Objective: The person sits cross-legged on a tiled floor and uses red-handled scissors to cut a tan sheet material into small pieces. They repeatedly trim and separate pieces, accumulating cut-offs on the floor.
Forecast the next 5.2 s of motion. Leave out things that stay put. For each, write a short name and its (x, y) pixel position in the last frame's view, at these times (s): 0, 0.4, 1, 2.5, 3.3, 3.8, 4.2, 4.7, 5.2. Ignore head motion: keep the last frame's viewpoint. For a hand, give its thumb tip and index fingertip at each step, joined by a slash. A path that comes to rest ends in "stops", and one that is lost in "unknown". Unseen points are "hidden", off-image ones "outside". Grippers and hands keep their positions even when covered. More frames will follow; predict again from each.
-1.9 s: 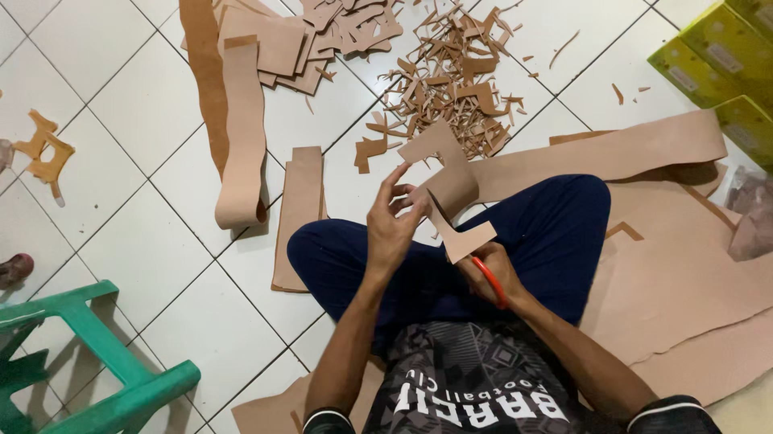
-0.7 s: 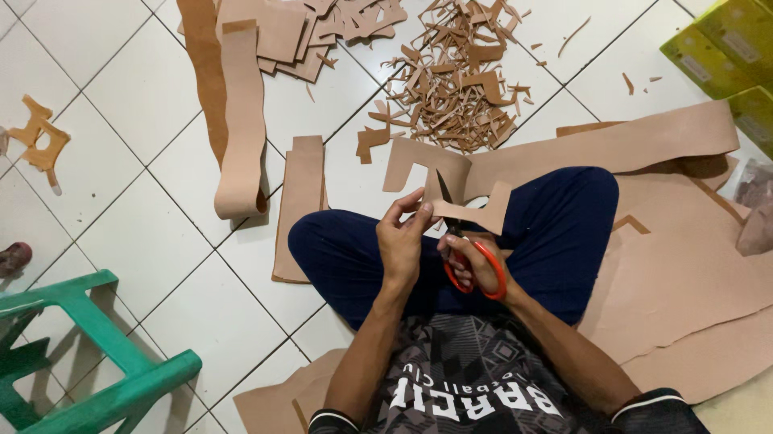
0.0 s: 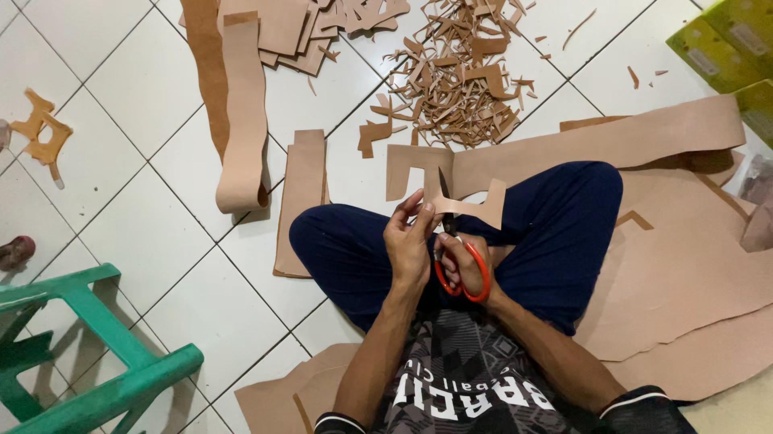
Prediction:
red-handled scissors: (452, 233) (436, 235) (431, 225) (480, 230) (486, 236) (493, 232) (496, 230) (494, 226) (490, 224)
tan U-shaped leather piece: (435, 190) (387, 186) (383, 182) (400, 173) (405, 183) (433, 204) (443, 210) (411, 182) (419, 190)
long tan leather strip: (592, 143) (577, 145) (587, 144) (580, 155) stops
left hand: (429, 208)/(423, 193) (371, 185)/(375, 178) (373, 183)/(372, 179) (438, 179)/(422, 143) (445, 177)/(435, 156) (466, 199)/(465, 193) (469, 200)/(461, 189) (453, 186)/(447, 170) (467, 200)/(461, 180)
right hand: (446, 235)/(439, 252) (434, 240)/(428, 256) (425, 227)/(435, 249) (471, 232)/(458, 225) (472, 240)/(480, 259) (479, 235)/(470, 246) (481, 232)/(475, 244) (478, 230)/(467, 217) (474, 230)/(466, 220)

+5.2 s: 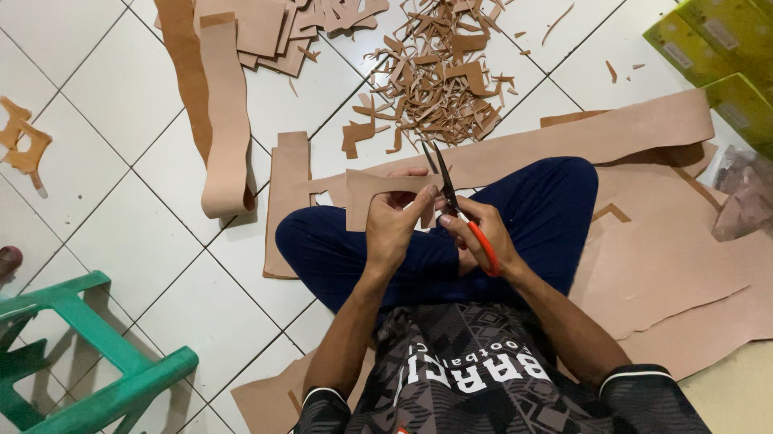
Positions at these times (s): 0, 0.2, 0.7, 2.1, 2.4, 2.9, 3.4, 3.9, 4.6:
red-handled scissors: (458, 212) (459, 213) (459, 218) (457, 226) (463, 223) (465, 232) (459, 220) (460, 223) (460, 231)
tan U-shaped leather piece: (386, 183) (386, 170) (398, 135) (412, 150) (433, 182) (433, 197) (448, 208) (447, 217) (404, 226)
left hand: (433, 191)/(427, 172) (428, 190)/(415, 164) (423, 186)/(401, 150) (422, 176)/(411, 154) (430, 190)/(420, 165) (419, 178)/(404, 152) (432, 193)/(424, 175) (436, 202)/(427, 178) (410, 203)/(406, 174)
right hand: (442, 219)/(435, 210) (445, 219)/(435, 217) (446, 223)/(440, 230) (444, 230)/(442, 242) (441, 222)/(442, 233) (446, 233)/(443, 243) (443, 225)/(433, 229) (440, 223)/(436, 226) (448, 236)/(446, 243)

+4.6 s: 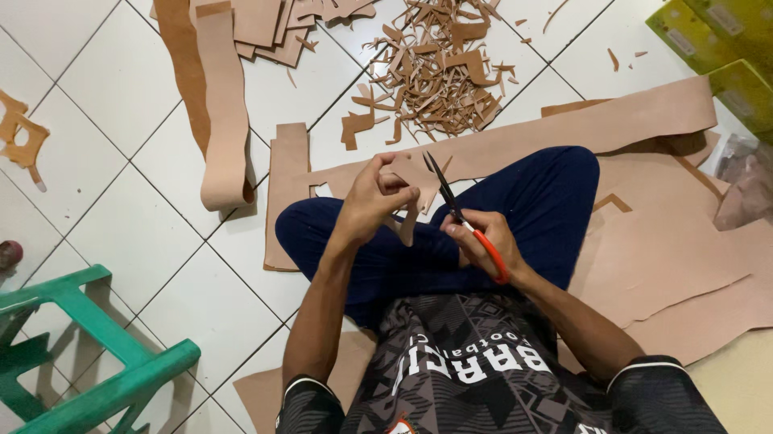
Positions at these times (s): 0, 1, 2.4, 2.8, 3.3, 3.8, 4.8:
red-handled scissors: (461, 222) (448, 209) (460, 211) (462, 207) (457, 217) (455, 222) (442, 225)
tan U-shaped leather piece: (405, 217) (390, 204) (411, 197) (415, 194) (302, 43) (323, 41) (323, 41)
long tan leather strip: (540, 133) (540, 133) (540, 133) (540, 133) (540, 133) (536, 134) (560, 131)
left hand: (411, 194)/(406, 164) (417, 181)/(400, 156) (432, 182)/(429, 165) (436, 178)/(433, 159) (303, 23)/(302, 16) (354, 174)/(322, 169) (393, 175)/(385, 153)
right hand: (449, 227)/(447, 234) (438, 211)/(426, 215) (452, 212)/(444, 228) (452, 205)/(449, 229) (450, 218)/(443, 235) (444, 223)/(442, 239) (436, 228)/(430, 235)

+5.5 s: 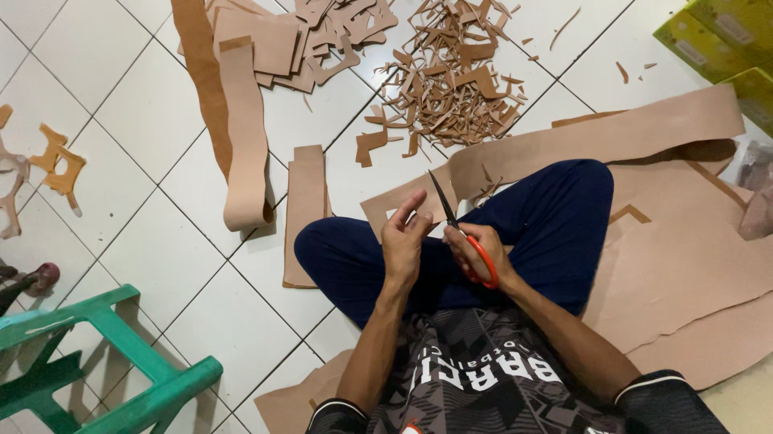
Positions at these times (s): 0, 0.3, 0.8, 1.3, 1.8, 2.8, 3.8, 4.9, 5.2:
red-handled scissors: (458, 229) (469, 210) (488, 183) (458, 221) (473, 219) (512, 198) (271, 340) (353, 355) (362, 354)
tan U-shaped leather piece: (408, 199) (407, 210) (400, 169) (382, 166) (391, 160) (477, 197) (253, 362) (334, 376) (339, 376)
green plastic stool: (91, 369) (91, 369) (91, 369) (91, 369) (91, 369) (2, 431) outside outside outside
left hand: (427, 215)/(420, 193) (441, 223)/(436, 198) (419, 184)/(423, 182) (413, 174)/(408, 164) (420, 180)/(417, 167) (163, 325)/(129, 343) (180, 384)/(173, 392) outside outside
right hand: (451, 231)/(450, 249) (455, 220)/(456, 223) (469, 186)/(470, 181) (450, 226)/(446, 236) (460, 222)/(466, 241) (487, 211)/(492, 197) (275, 367)/(267, 356) (368, 369)/(346, 369) (370, 371)/(349, 368)

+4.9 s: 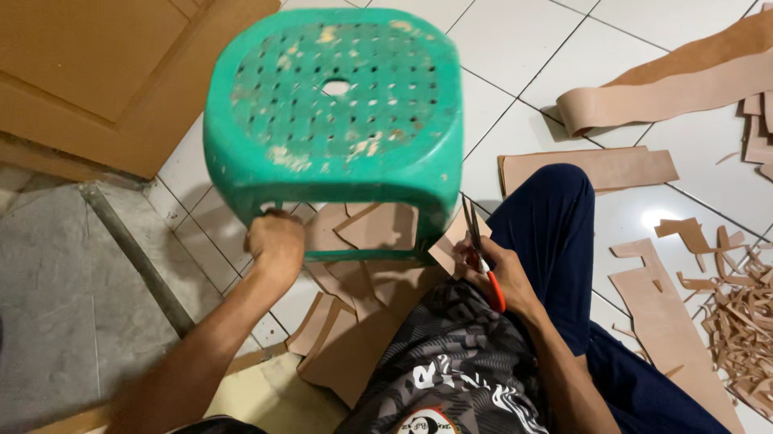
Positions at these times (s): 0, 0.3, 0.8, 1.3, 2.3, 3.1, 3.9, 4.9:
red-handled scissors: (479, 257) (483, 266) (661, 385) (629, 423) (666, 416) stops
tan U-shaped leather piece: (457, 239) (458, 244) (676, 346) (768, 395) outside outside outside outside
green plastic stool: (336, 139) (306, 169) (486, 201) stops
left hand: (282, 243)/(281, 240) (292, 273)/(292, 274) (655, 347)/(677, 324) (732, 377)/(771, 376) (771, 395)/outside (740, 395)/(754, 396) (724, 385)/(736, 385) (744, 402)/outside
right hand: (467, 273)/(464, 250) (467, 275)/(465, 254) (631, 358)/(653, 356) (631, 420)/(614, 398) (668, 402)/(648, 390) (666, 406)/(650, 386) (665, 410)/(647, 387) (662, 400)/(637, 391)

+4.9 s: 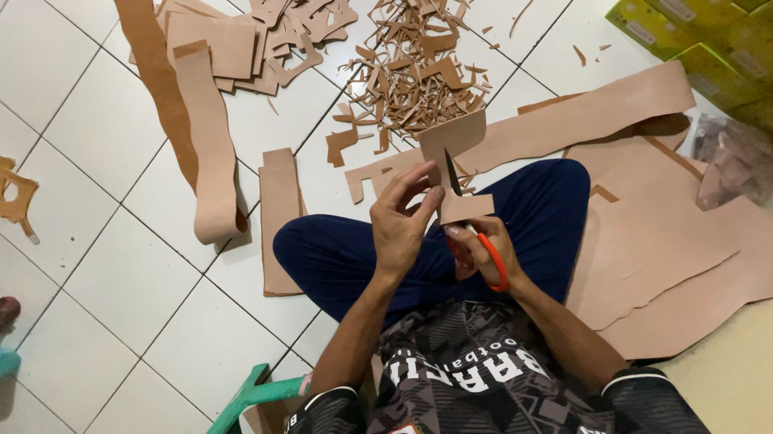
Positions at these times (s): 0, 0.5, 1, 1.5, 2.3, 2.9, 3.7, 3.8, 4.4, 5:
red-handled scissors: (469, 225) (470, 230) (471, 227) (475, 229) (462, 223) (462, 225) (478, 214) (482, 210) (459, 228) (458, 232)
tan U-shaped leather piece: (443, 166) (440, 175) (452, 201) (459, 218) (474, 194) (452, 218) (409, 242) (421, 258) (374, 176) (380, 186)
left hand: (442, 192)/(433, 163) (430, 178)/(424, 152) (445, 196)/(427, 158) (432, 189)/(433, 166) (431, 196)/(423, 174) (407, 183)/(407, 172) (434, 214)/(432, 200) (440, 224)/(442, 207) (410, 180)/(388, 147) (423, 191)/(403, 156)
right hand: (453, 230)/(450, 241) (454, 232)/(455, 248) (462, 232)/(452, 232) (469, 236)/(452, 237) (454, 227)/(445, 238) (455, 231)/(450, 246) (464, 221)/(462, 231) (458, 221)/(458, 213) (454, 232)/(443, 240) (445, 236)/(453, 254)

